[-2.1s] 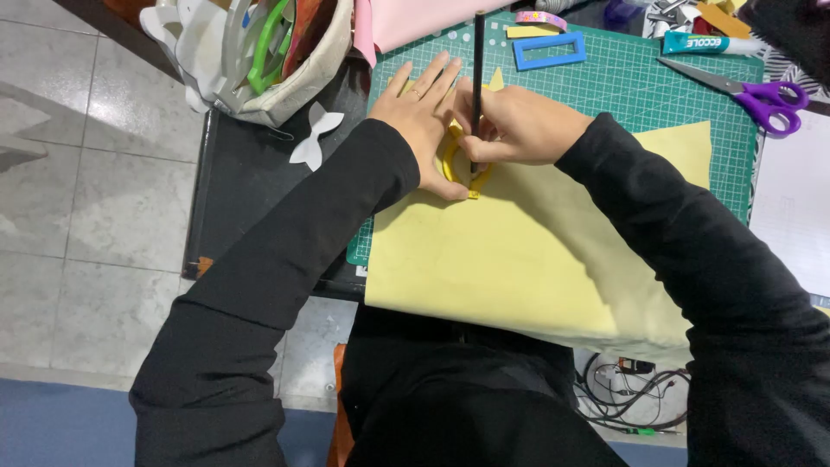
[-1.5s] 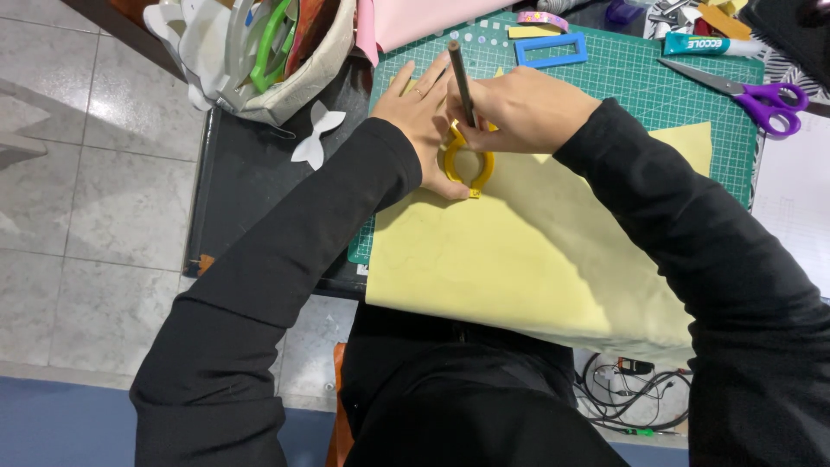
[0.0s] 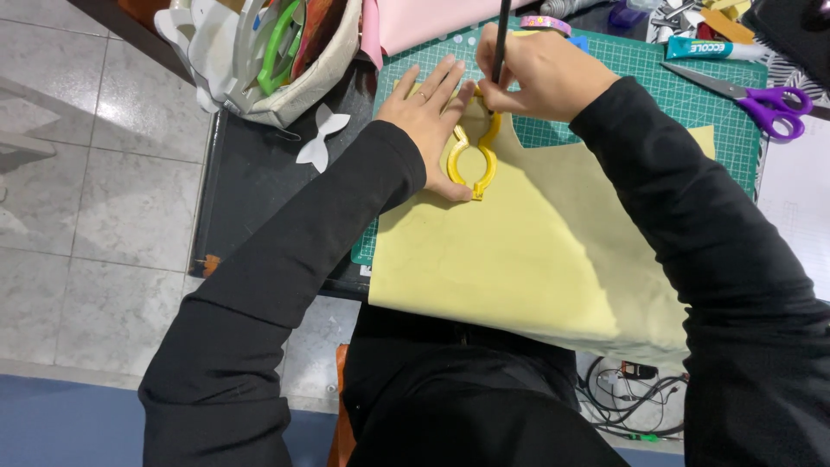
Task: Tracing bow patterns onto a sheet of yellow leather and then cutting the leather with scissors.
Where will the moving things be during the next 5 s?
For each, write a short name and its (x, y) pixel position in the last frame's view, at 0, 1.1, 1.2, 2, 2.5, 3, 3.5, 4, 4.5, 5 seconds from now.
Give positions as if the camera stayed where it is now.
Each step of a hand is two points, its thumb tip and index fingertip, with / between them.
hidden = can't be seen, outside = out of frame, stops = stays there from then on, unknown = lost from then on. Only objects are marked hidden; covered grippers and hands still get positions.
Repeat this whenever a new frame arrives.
black pencil: (501, 42) (541, 53) (560, 48) (508, 297) (510, 301) (510, 283) stops
yellow plastic bow template: (473, 145) (473, 145) (473, 145) (462, 231) (454, 250) stops
left hand: (468, 193)/(461, 85) (463, 195)/(463, 82) (467, 195)/(465, 82) (442, 306)/(432, 189) (436, 322)/(445, 196) (444, 310)/(447, 201) stops
right hand: (485, 86)/(491, 69) (499, 76)/(503, 76) (523, 77)/(520, 65) (469, 292)/(471, 258) (450, 331)/(471, 240) (449, 306)/(476, 225) stops

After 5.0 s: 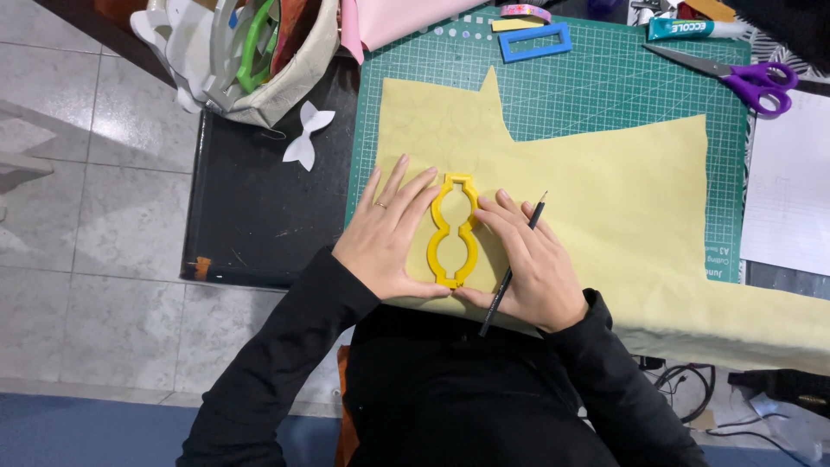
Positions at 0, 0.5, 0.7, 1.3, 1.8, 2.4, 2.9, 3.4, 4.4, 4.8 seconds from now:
black pencil: (514, 265) (514, 266) (514, 265) (515, 264) (514, 263) (515, 263) (516, 262) (516, 260) (521, 262) (553, 254)
left hand: (450, 292)/(440, 188) (446, 293)/(440, 188) (448, 293)/(441, 188) (451, 290)/(442, 187) (450, 292)/(442, 187) (455, 299)/(444, 187) (456, 293)/(447, 187) (456, 289)/(446, 185) (457, 288)/(459, 172) (460, 287)/(460, 174)
right hand: (453, 292)/(476, 211) (453, 295)/(477, 212) (454, 295)/(475, 212) (452, 294)/(477, 209) (452, 294)/(477, 210) (452, 292)/(474, 214) (453, 290)/(473, 213) (453, 288)/(474, 213) (459, 291)/(475, 215) (513, 246)/(504, 204)

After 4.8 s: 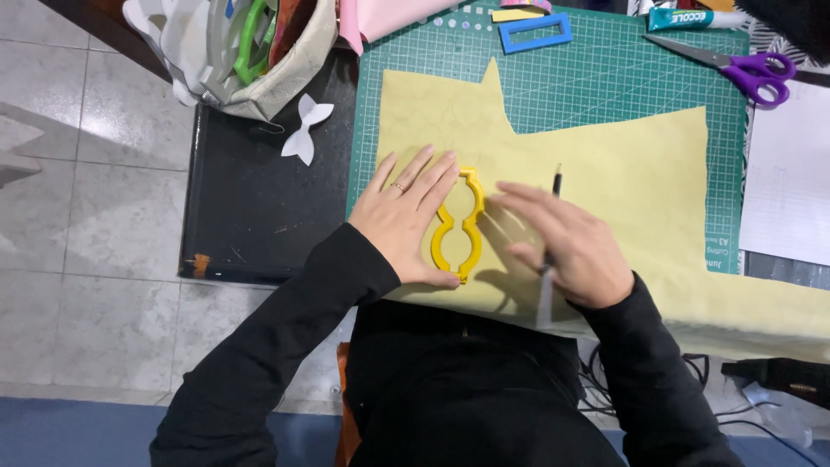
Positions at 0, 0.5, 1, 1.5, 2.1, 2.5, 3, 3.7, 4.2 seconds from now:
black pencil: (550, 246) (561, 156) (545, 172) (545, 176) (535, 185) (541, 198) (542, 198) (541, 206) (532, 236)
right hand: (510, 239)/(500, 197) (490, 165)/(518, 156) (479, 170)/(498, 169) (478, 175)/(497, 173) (466, 192)/(487, 186) (469, 207)/(492, 204) (470, 211)/(493, 208) (465, 216)/(487, 214) (463, 252)/(480, 247)

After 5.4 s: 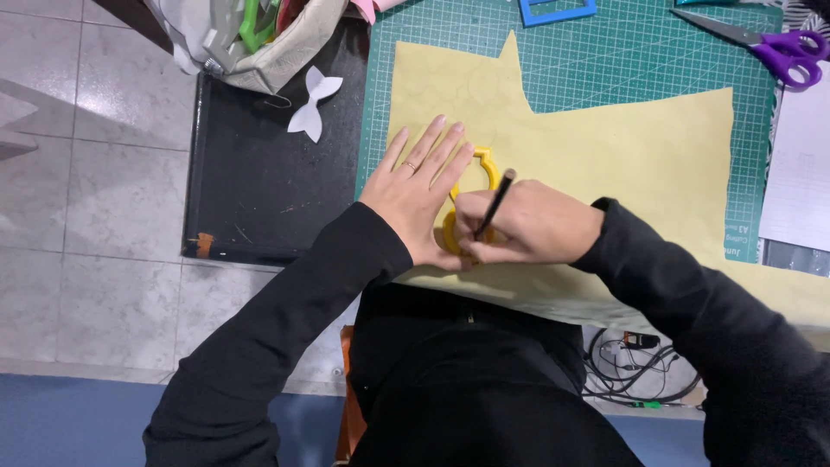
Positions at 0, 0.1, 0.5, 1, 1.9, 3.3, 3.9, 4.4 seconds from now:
black pencil: (493, 208) (487, 197) (486, 185) (488, 169) (454, 139) (464, 121) (480, 115) (487, 111)
right hand: (470, 254)/(474, 228) (470, 246)/(471, 222) (469, 242)/(473, 222) (479, 228)/(482, 207) (460, 198)/(468, 181) (463, 186)/(469, 164) (468, 180)/(474, 164) (485, 157)/(486, 142)

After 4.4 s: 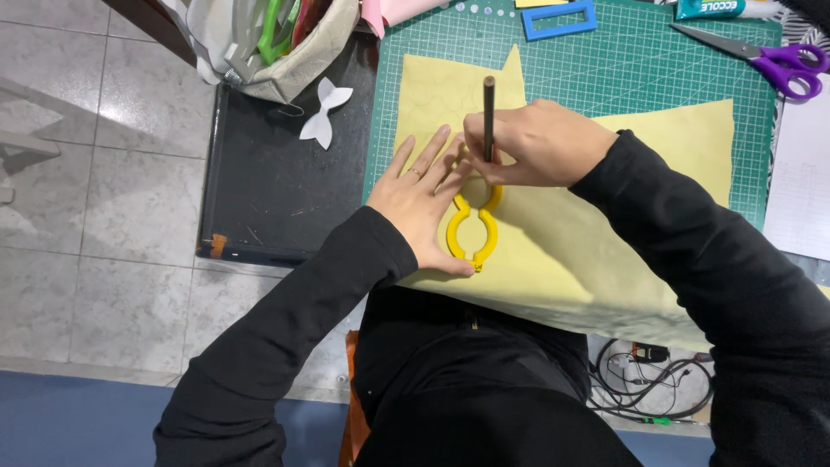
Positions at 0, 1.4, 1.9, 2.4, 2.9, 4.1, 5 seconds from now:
black pencil: (489, 123) (499, 300) (590, 264) (611, 252) (602, 250) (549, 227) (553, 226)
yellow plastic bow template: (473, 211) (480, 220) (557, 181) (557, 181) (556, 187) (510, 161) (512, 159)
left hand: (472, 270)/(469, 161) (481, 261)/(464, 134) (451, 166)/(453, 116) (449, 159)/(455, 115) (459, 192)/(469, 123) (502, 228)/(490, 126) (500, 223)/(495, 117)
right hand: (487, 167)/(488, 152) (453, 300)/(461, 266) (550, 245)/(557, 215) (565, 240)/(583, 194) (554, 250)/(570, 196) (509, 215)/(530, 168) (515, 213)/(534, 164)

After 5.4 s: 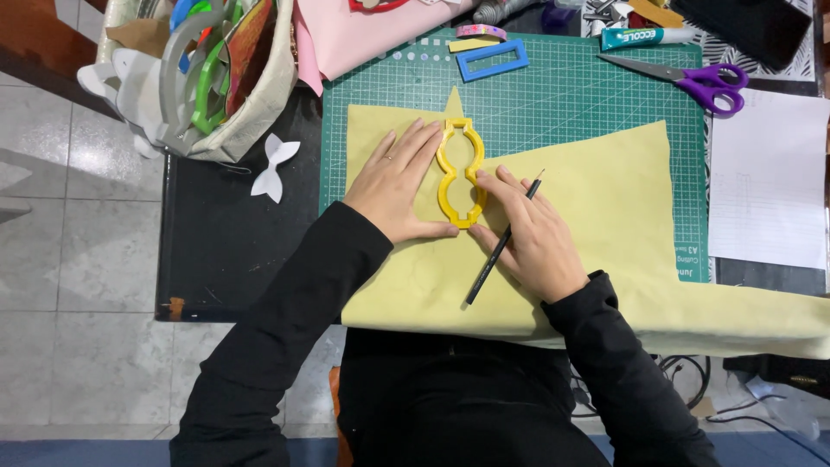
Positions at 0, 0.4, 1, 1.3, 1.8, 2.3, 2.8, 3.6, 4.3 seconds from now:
black pencil: (506, 237) (504, 239) (507, 240) (507, 238) (507, 238) (506, 236) (507, 236) (583, 80) (530, 119)
left hand: (459, 233)/(442, 134) (460, 235)/(442, 135) (459, 239)/(442, 139) (462, 237)/(442, 139) (461, 236)/(442, 139) (464, 237)/(443, 136) (463, 234)/(455, 121) (462, 229)/(458, 112) (459, 225)/(457, 107)
right hand: (468, 228)/(478, 178) (468, 229)/(479, 180) (471, 229)/(478, 183) (472, 230)/(478, 181) (471, 228)/(477, 181) (472, 226)/(478, 181) (473, 225)/(480, 179) (526, 113)/(541, 92) (474, 118)/(492, 115)

